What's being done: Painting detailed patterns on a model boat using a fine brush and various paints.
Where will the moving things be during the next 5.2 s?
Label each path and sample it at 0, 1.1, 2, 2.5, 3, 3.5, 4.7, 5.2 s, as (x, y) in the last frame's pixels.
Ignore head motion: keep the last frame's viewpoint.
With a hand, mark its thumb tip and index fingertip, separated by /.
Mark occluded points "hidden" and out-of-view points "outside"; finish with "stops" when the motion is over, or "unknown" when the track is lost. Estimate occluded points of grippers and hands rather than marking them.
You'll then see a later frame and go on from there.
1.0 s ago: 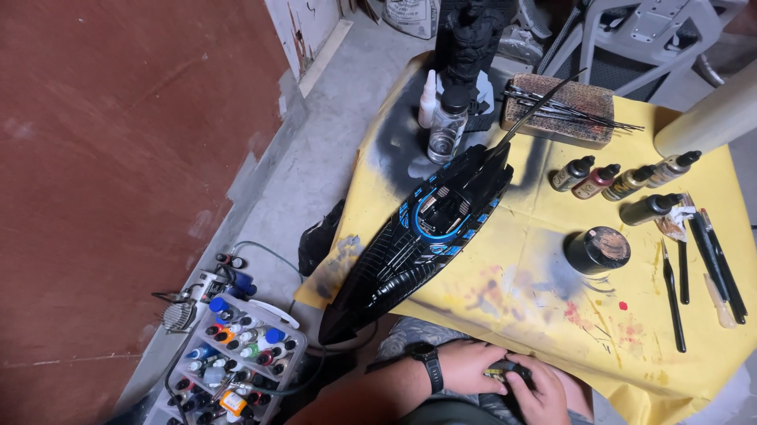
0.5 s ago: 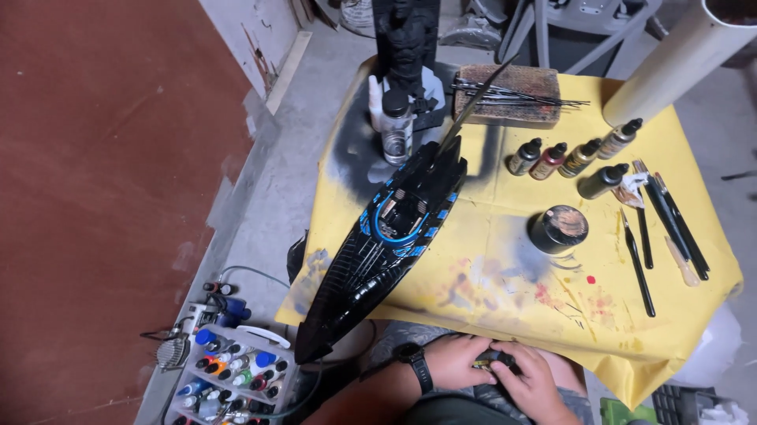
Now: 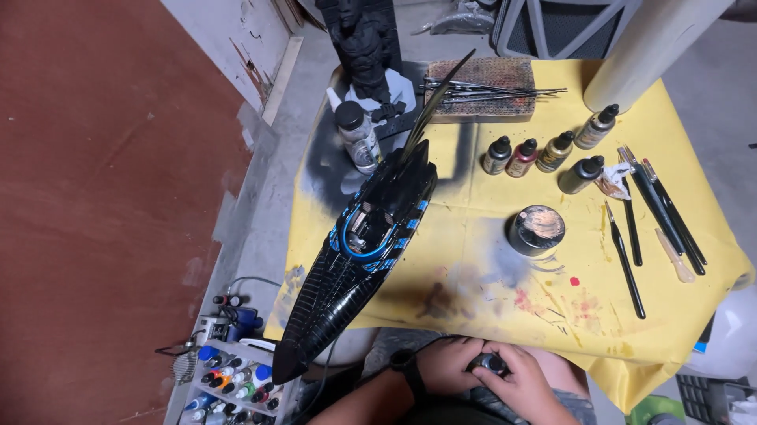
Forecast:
dark dropper paint bottle with yellow label and blue nozzle: (483, 364) (493, 363) (490, 355) (486, 369) (491, 418) outside (490, 398) (472, 304)
small black bottle cap: (497, 366) hidden (499, 358) (510, 366) (524, 417) hidden (525, 402) (616, 303)
left hand: (484, 376)/(486, 349) (479, 370)/(491, 359) (488, 366)/(501, 359) (491, 389)/(487, 368) outside/(493, 411) outside outside/(499, 396) (480, 324)/(486, 288)
right hand: (479, 374)/(485, 354) (481, 373)/(485, 345) (484, 366)/(489, 363) (498, 374)/(505, 362) (514, 417)/(528, 417) outside/(511, 415) (535, 412)/(521, 391) (617, 316)/(626, 296)

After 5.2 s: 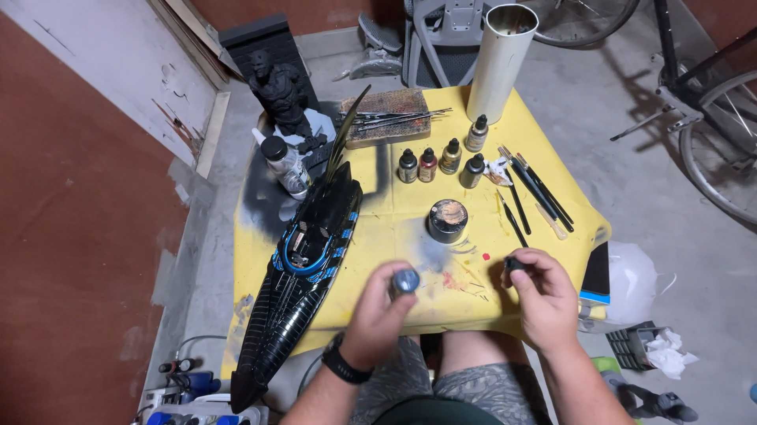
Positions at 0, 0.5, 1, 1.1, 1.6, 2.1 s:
dark dropper paint bottle with yellow label and blue nozzle: (402, 284) (405, 223) (414, 221) stops
left hand: (411, 300)/(411, 270) (408, 238)/(405, 210) (402, 229)/(413, 206) (402, 229)/(412, 205) (406, 220)/(416, 204) (403, 222)/(417, 204)

